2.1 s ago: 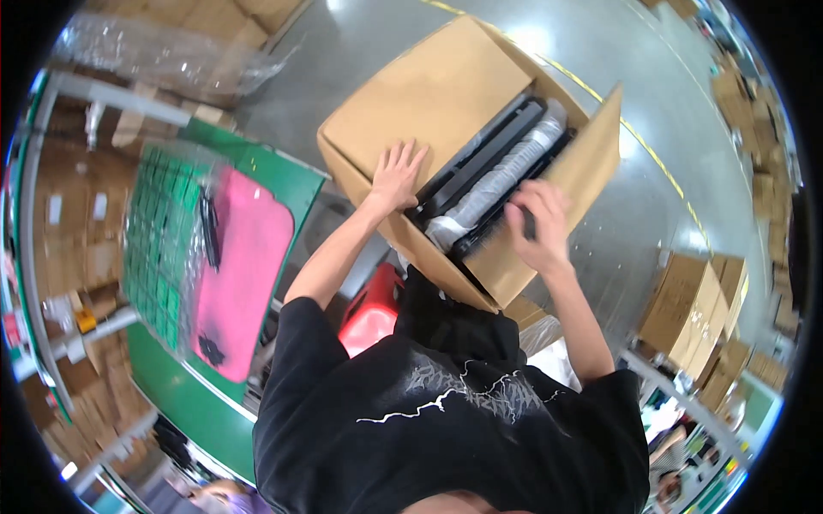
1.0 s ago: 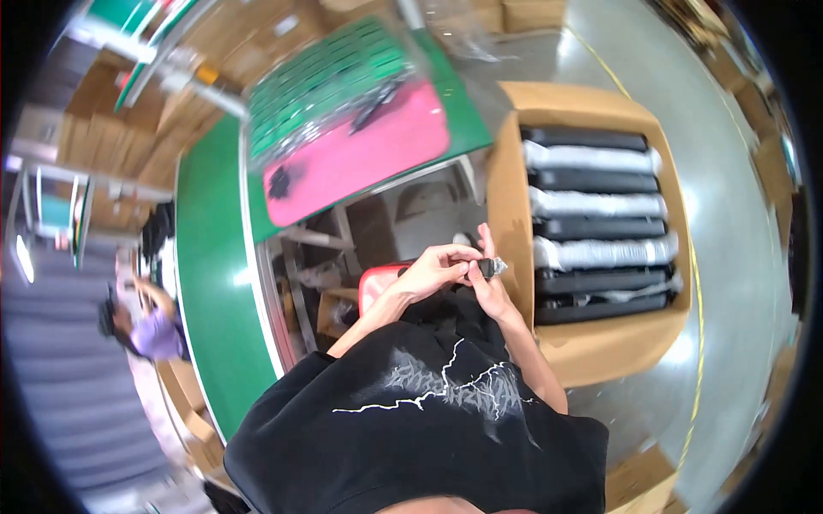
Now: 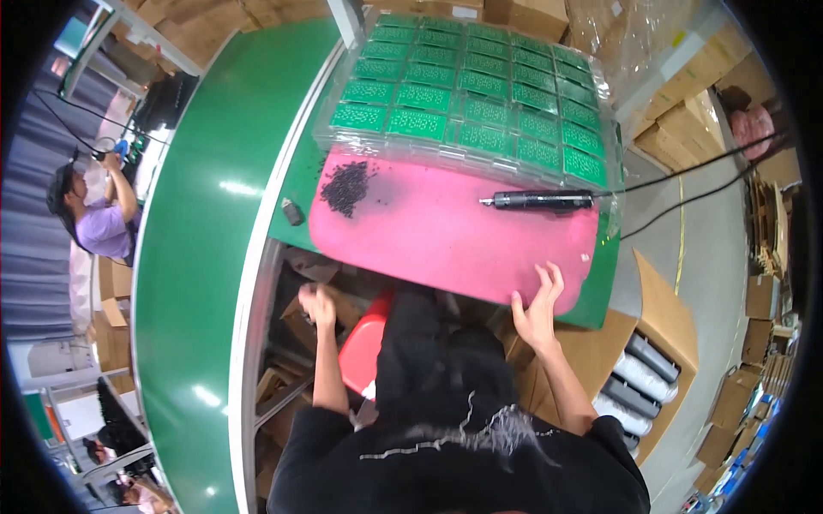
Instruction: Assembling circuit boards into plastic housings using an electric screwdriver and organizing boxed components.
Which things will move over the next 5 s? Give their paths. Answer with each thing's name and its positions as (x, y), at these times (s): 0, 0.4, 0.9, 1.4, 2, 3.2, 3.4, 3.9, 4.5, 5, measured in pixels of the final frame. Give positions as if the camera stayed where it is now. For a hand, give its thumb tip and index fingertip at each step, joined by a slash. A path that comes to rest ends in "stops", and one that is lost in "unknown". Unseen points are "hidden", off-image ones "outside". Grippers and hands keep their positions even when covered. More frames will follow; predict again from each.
black plastic housing: (634, 396) hidden hidden hidden hidden hidden hidden hidden (620, 386) (642, 453)
left hand: (319, 285)/(306, 284) (361, 348)/(343, 354) (364, 300)/(366, 305) (380, 290)/(383, 284) (391, 214)/(393, 212) (250, 375)/(167, 337) (320, 436)/(193, 416) (364, 331)/(306, 206) (419, 249)/(421, 236) (426, 261)/(429, 253)
right hand: (521, 295)/(543, 267) (522, 298)/(535, 282) (502, 320)/(557, 319) (480, 485)/outside (464, 329)/(471, 323) (405, 462)/(422, 465) (441, 504)/(464, 503) (646, 374)/(654, 376) (631, 381)/(640, 400) (668, 485)/(670, 484)

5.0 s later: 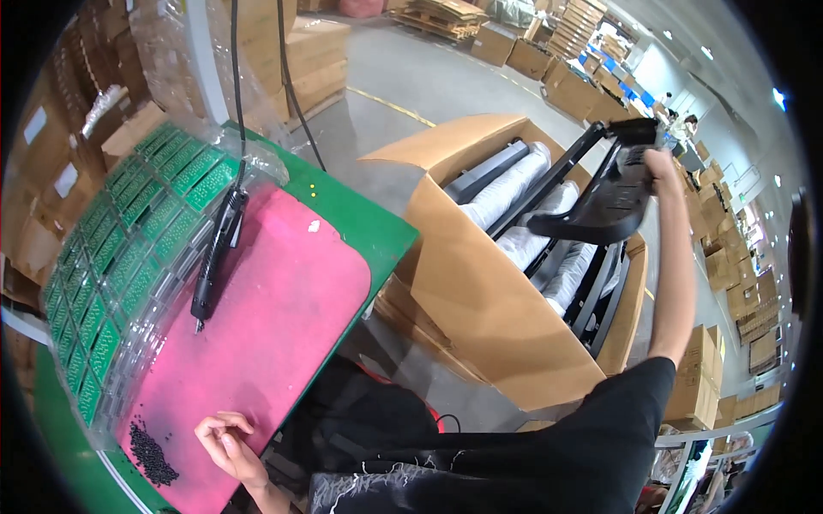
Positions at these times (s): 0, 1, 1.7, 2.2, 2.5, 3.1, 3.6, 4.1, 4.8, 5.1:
black plastic housing: (607, 193) (283, 348) (265, 356) (251, 375) stops
green circuit board: (211, 184) (211, 184) (215, 180) (161, 343) (204, 377) (240, 388) (226, 378) (227, 378) (222, 383) (220, 385)
left hand: (223, 429)/(222, 417) (184, 383)/(179, 377) (166, 385)/(157, 383) (177, 408)/(164, 364) (205, 422)/(168, 372) (229, 431)/(204, 387) (223, 422)/(199, 384) (224, 420)/(198, 383) (222, 419)/(195, 388) (141, 450)/(133, 441)
right hand: (655, 155)/(654, 153) (217, 248)/(206, 251) (209, 161)/(204, 164) (179, 368)/(148, 377) (209, 348)/(194, 324) (285, 378)/(250, 345) (267, 367)/(227, 336) (269, 366)/(227, 334) (274, 360)/(224, 325) (258, 207)/(246, 179)

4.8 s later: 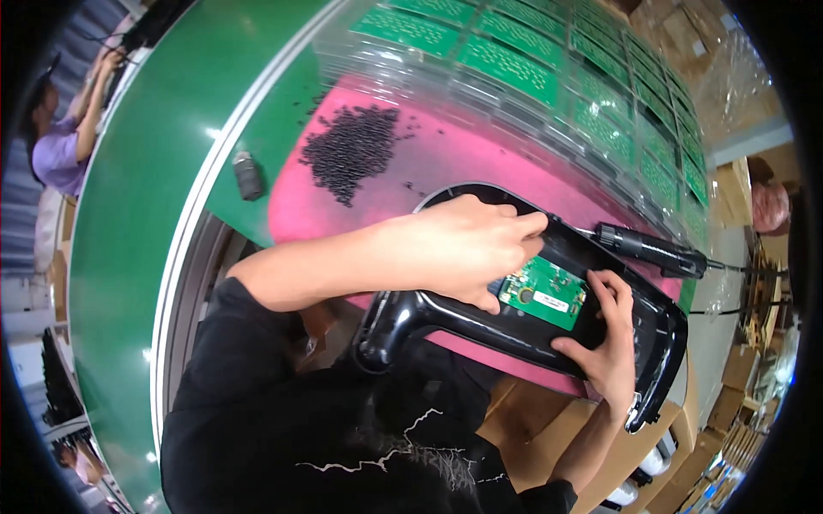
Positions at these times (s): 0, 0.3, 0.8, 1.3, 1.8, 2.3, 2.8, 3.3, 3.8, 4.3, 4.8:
black electric screwdriver: (649, 251) (649, 251) (670, 229) (689, 329) (684, 391) (667, 390) (665, 378) (682, 351) (679, 331) (678, 324) (660, 389)
left hand: (490, 289)/(523, 244) (386, 146)/(395, 127) (365, 161)/(373, 149) (583, 268)/(601, 253) (558, 283)/(568, 276) (546, 294)/(546, 278) (540, 298)/(548, 284) (534, 297)/(535, 282) (517, 301)/(516, 286) (519, 297)/(517, 284) (539, 305)/(542, 295)
right hand: (568, 342)/(600, 278) (692, 296)/(709, 273) (695, 216)/(697, 200) (764, 367)/(760, 316) unknown

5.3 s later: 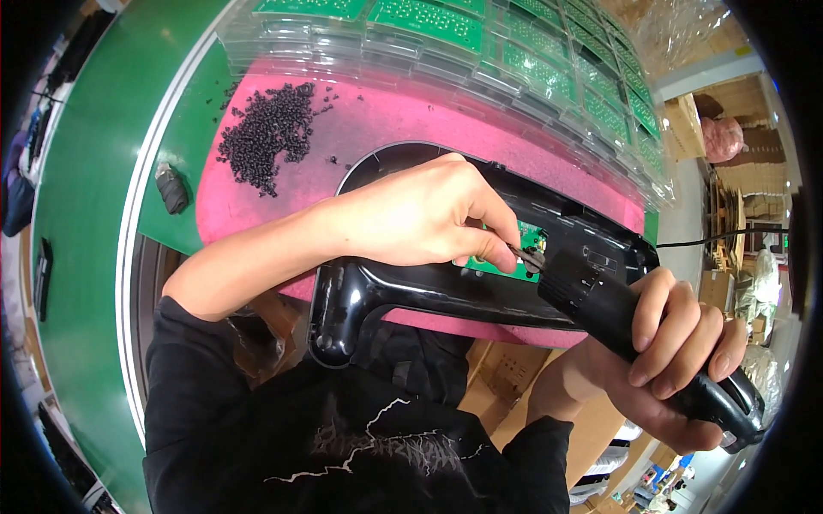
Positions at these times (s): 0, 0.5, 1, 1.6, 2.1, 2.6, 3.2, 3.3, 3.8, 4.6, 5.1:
black electric screwdriver: (649, 341) (645, 325) (624, 254) (628, 243) (650, 308) (624, 311) (617, 304) (613, 301) (620, 286) (642, 340) (649, 307)
left hand: (497, 262)/(504, 252) (488, 245)/(481, 233) (495, 175)/(462, 180) (467, 203)/(468, 184) (502, 241)/(502, 227) (477, 223)/(495, 218) (511, 185)/(499, 180) (512, 185)/(490, 181) (495, 205)/(479, 186) (490, 286)/(508, 252) (506, 208)/(487, 171)
right hand: (702, 453)/(719, 365) (701, 427)/(707, 330) (676, 289)/(626, 211) (691, 269)/(630, 194) (725, 399)/(721, 306) (688, 395)/(672, 295) (674, 360)/(639, 270) (666, 365)/(629, 271) (620, 363)/(577, 246) (703, 424)/(704, 341) (693, 341)/(666, 276)

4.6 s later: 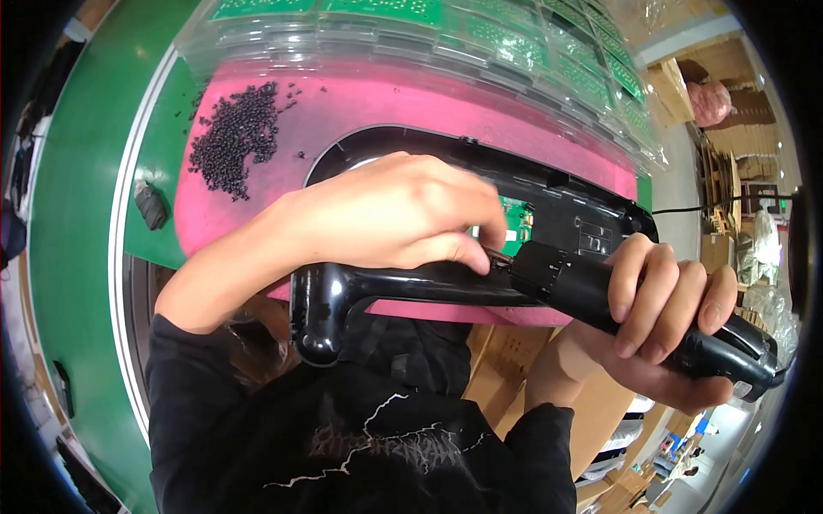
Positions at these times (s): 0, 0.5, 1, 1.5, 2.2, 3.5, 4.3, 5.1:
black plastic housing: (469, 238) (469, 238) (470, 232) (471, 240) (542, 194) (69, 193) hidden (73, 274)
black plastic housing: hidden hidden hidden hidden hidden hidden (626, 370) (761, 310)
green circuit board: (502, 225) (502, 225) (502, 225) (488, 238) (491, 246) hidden hidden (74, 283)
black electric screwdriver: (643, 315) (647, 278) (643, 256) (593, 149) stops
left hand: (472, 269)/(488, 231) (478, 184)/(454, 147) (432, 140)/(435, 121) (423, 167)/(423, 148) (231, 203)/(263, 155) (84, 173)/(75, 145) (425, 248)/(435, 240) (586, 427)/(644, 417)
right hand: (716, 407)/(712, 314) (700, 313)/(664, 243) (698, 263)/(646, 200) (723, 256)/(735, 205) unknown

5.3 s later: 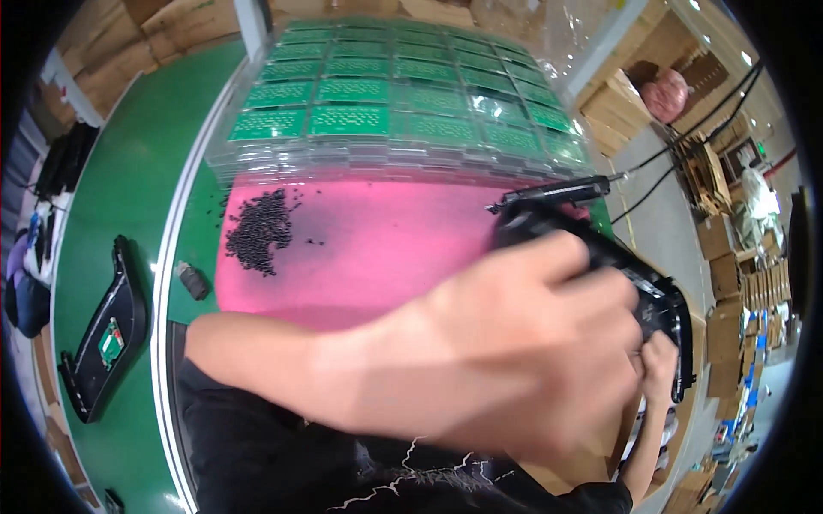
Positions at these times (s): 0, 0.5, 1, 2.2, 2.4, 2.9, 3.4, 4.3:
black plastic housing: (604, 270) (476, 294) (427, 286) stops
green circuit board: hidden (558, 145) (548, 108) (419, 309) (415, 282) (411, 268) (410, 266) (402, 260)
black electric screwdriver: (556, 194) (556, 194) (556, 194) (556, 194) (556, 194) (556, 194) (556, 194) (530, 181)
left hand: (548, 387)/(572, 363) (419, 239)/(410, 227) (385, 211)/(388, 177) (365, 310)/(390, 262) (359, 300)/(379, 251) (370, 290)/(379, 239) (367, 290)/(377, 240) (297, 180)/(292, 177)
right hand: (636, 360)/(649, 359) (572, 161)/(571, 138) (566, 124)/(563, 103) (468, 316)/(474, 293) (461, 310)/(467, 262) (457, 291)/(456, 247) (454, 292)/(454, 247) (567, 153)/(569, 152)

